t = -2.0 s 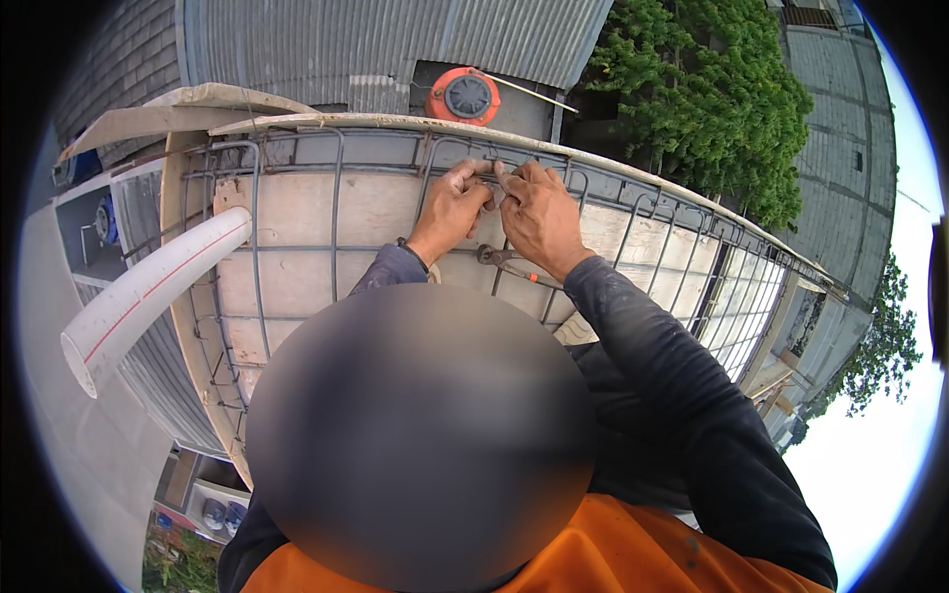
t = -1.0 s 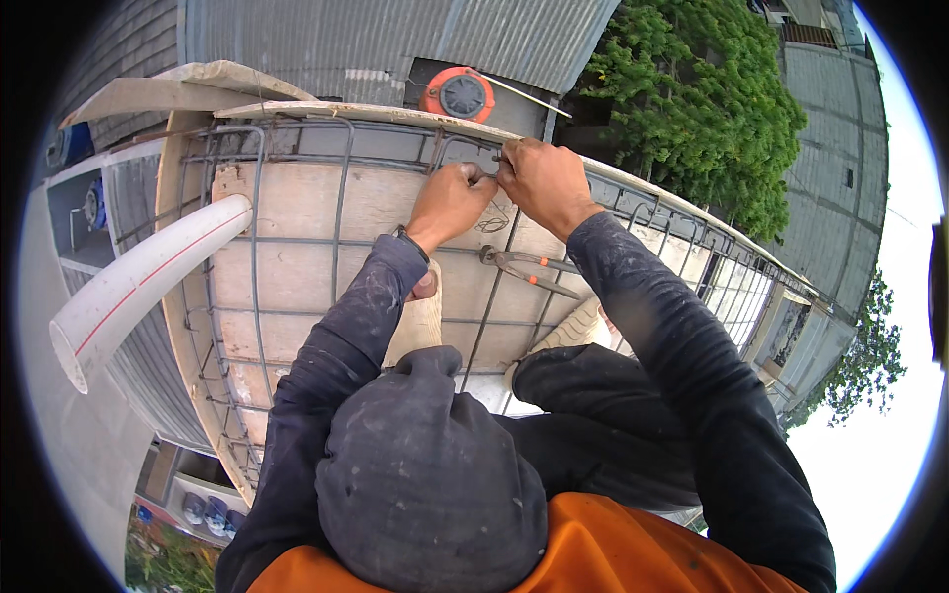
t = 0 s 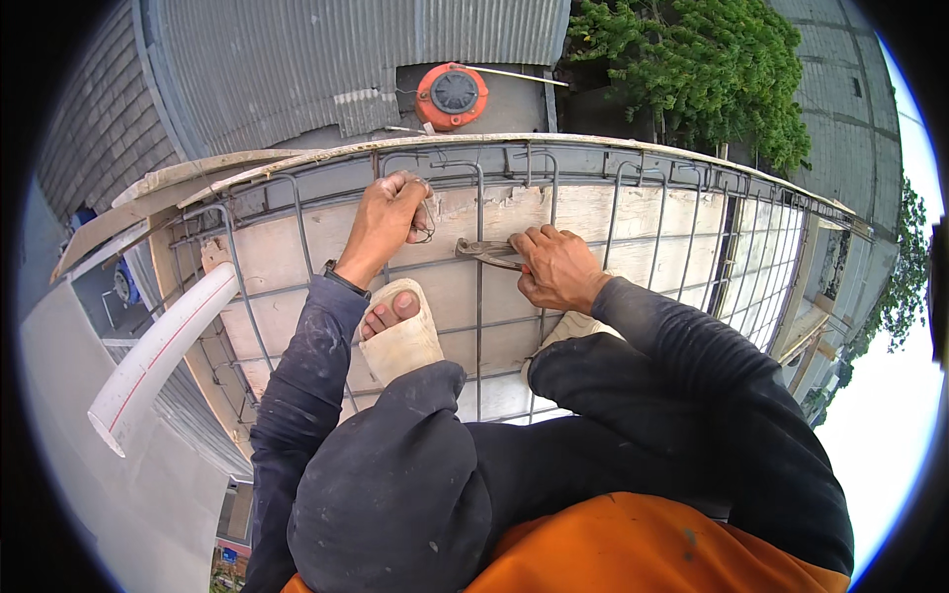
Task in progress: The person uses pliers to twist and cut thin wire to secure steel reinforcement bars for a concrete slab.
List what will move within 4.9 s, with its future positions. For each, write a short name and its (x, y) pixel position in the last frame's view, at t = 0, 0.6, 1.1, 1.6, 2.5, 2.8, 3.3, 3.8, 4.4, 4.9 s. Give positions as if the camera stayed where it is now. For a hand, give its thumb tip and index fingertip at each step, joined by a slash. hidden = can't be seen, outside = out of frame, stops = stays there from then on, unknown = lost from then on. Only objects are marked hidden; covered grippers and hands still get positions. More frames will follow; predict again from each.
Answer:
pliers with orange and black handles: (512, 258) (472, 238) (466, 235) (458, 238) (479, 228) (471, 225) (483, 227) (467, 231) (472, 226) (477, 228)
small bundle of thin tie wires: (423, 219) (422, 212) (421, 198) hidden hidden hidden hidden hidden (485, 199) hidden
left hand: (423, 182)/(428, 200) (423, 188)/(419, 190) (430, 191)/(424, 196) (442, 165)/(483, 187) (483, 180)/(493, 192) (453, 172)/(479, 195) (491, 169)/(496, 179) (475, 179)/(488, 193) (458, 162)/(500, 178) (476, 171)/(495, 190)
right hand: (527, 274)/(520, 246) (466, 249)/(458, 227) (460, 234)/(449, 235) (429, 232)/(430, 251) (485, 270)/(534, 245) (504, 255)/(486, 264) (487, 282)/(533, 246) (516, 256)/(486, 284) (526, 243)/(476, 272) (489, 276)/(495, 267)

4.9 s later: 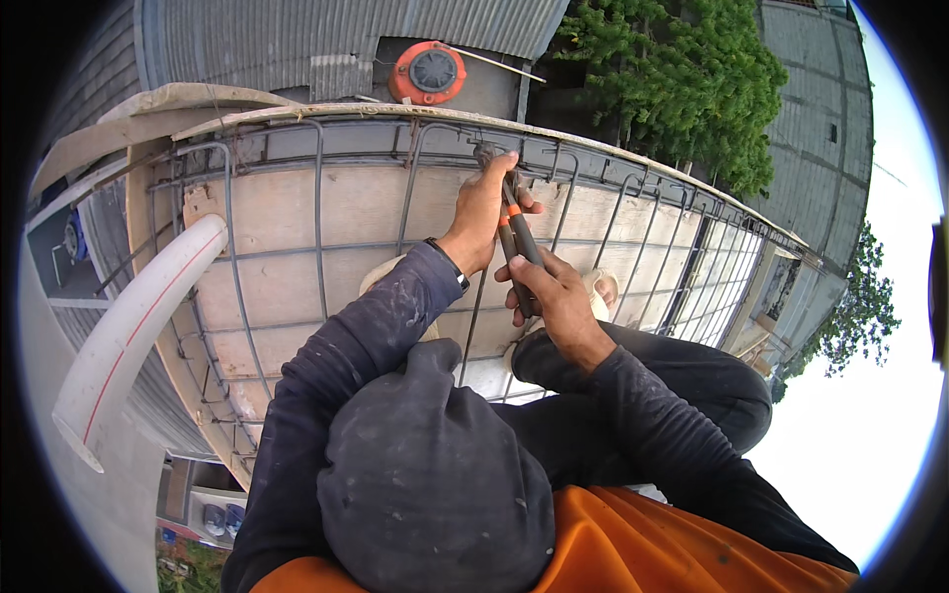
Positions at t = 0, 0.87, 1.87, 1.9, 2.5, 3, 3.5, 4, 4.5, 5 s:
pliers with orange and black handles: (510, 215) (496, 214) (461, 221) (461, 221) (464, 212) (445, 214) (435, 210) (431, 199) (446, 223) (467, 216)
small bundle of thin tie wires: hidden hidden hidden hidden (432, 199) (456, 198) (428, 193) hidden hidden hidden
left hand: (508, 159)/(518, 180) (517, 169)/(505, 199) (440, 166)/(439, 164) (442, 166)/(440, 162) (444, 165)/(452, 169) (447, 158)/(469, 189) (423, 149)/(453, 171) (431, 148)/(462, 166) (439, 170)/(454, 183) (447, 166)/(465, 175)
right hand: (514, 263)/(506, 255) (485, 256)/(497, 264) (454, 258)/(455, 231) (455, 257)/(456, 230) (448, 238)/(441, 250) (427, 243)/(423, 258) (411, 260)/(390, 259) (438, 227)/(383, 269) (428, 277)/(423, 275) (472, 287)/(468, 233)

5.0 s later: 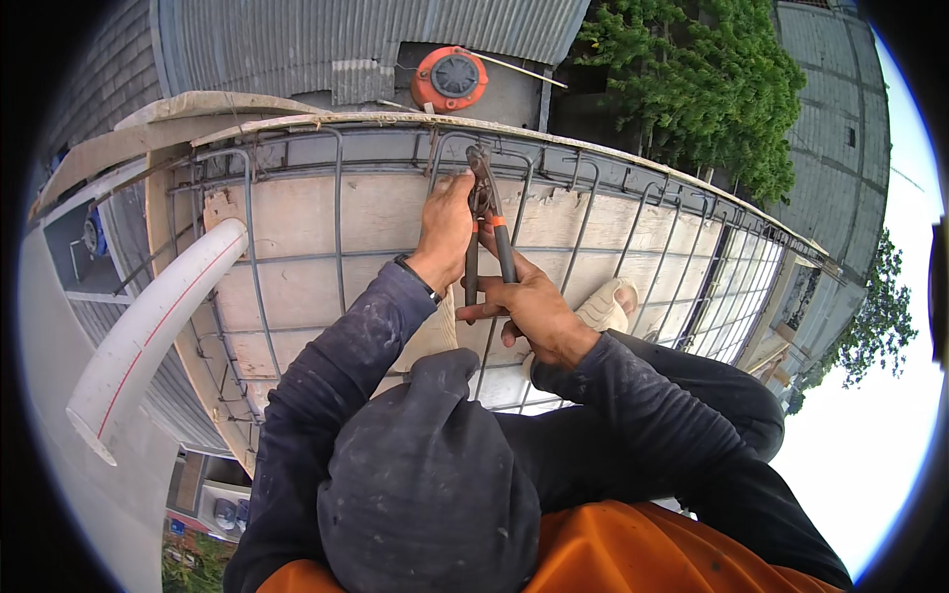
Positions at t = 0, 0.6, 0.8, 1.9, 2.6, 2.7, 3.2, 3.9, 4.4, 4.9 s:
pliers with orange and black handles: (486, 224) (494, 215) (497, 218) (498, 214) (482, 217) (478, 218) (451, 217) (432, 207) (435, 197) (445, 221)
small bundle of thin tie wires: hidden hidden hidden (470, 193) (424, 195) (414, 195) (375, 198) hidden hidden (408, 164)
left hand: (466, 173)/(484, 183) (469, 167)/(498, 178) (471, 171)/(500, 182) (458, 165)/(498, 163) (463, 165)/(493, 172) (459, 162)/(488, 174) (380, 178)/(398, 174) (432, 177)/(429, 157) (439, 160)/(428, 166) (415, 157)/(411, 135)
right hand: (490, 295)/(487, 241) (499, 280)/(498, 232) (501, 283)/(495, 243) (532, 252)/(475, 264) (443, 284)/(470, 265) (449, 277)/(461, 264) (412, 265)/(426, 248) (388, 232)/(416, 238) (402, 223)/(382, 226) (429, 269)/(429, 263)

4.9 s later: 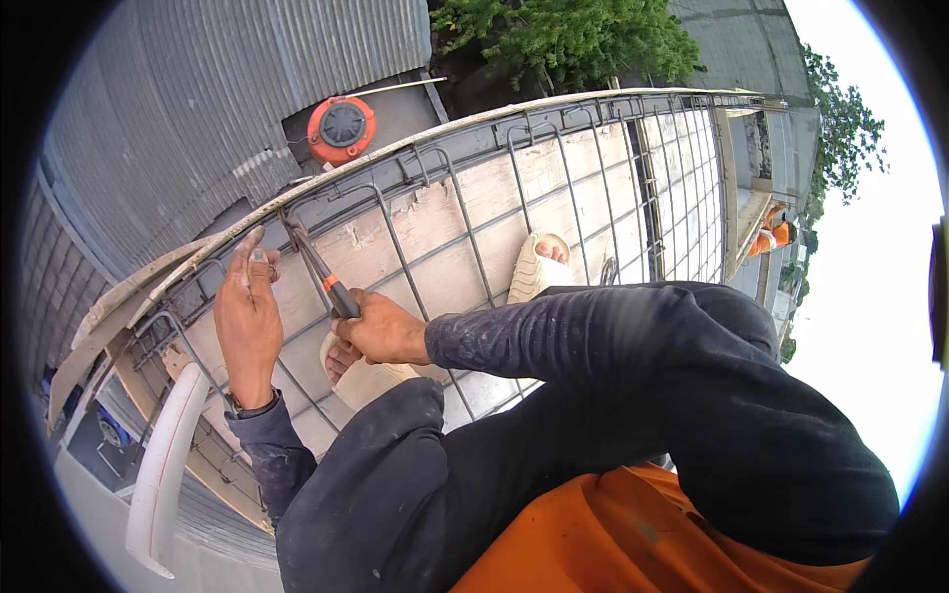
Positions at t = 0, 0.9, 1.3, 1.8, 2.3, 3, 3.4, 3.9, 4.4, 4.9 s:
pliers with orange and black handles: (329, 279) (544, 196) (580, 195) (589, 195) stops
small bundle of thin tie wires: (262, 258) hidden hidden hidden (503, 152) (519, 193) (513, 196) (465, 158) (458, 154) (474, 159)
short piece of tie wire: hidden hidden hidden hidden hidden (542, 157) (537, 179) (520, 170) (498, 156) (496, 160)
left hand: (258, 252)/(257, 232) (261, 247)/(265, 226) (299, 226)/(287, 215) (495, 150)/(467, 160) (516, 151)/(498, 147) (542, 204)/(532, 201) (545, 199)/(528, 204) (488, 153)/(477, 153) (482, 151)/(467, 153) (491, 150)/(483, 150)
right hand: (338, 326)/(344, 319) (537, 221)/(549, 220) (565, 215)/(587, 206) (530, 149)/(505, 147) (533, 151)/(516, 148) (574, 126)/(557, 130) (546, 166)/(540, 175) (535, 182)/(530, 182) (507, 164)/(508, 161) (509, 162)/(504, 169)

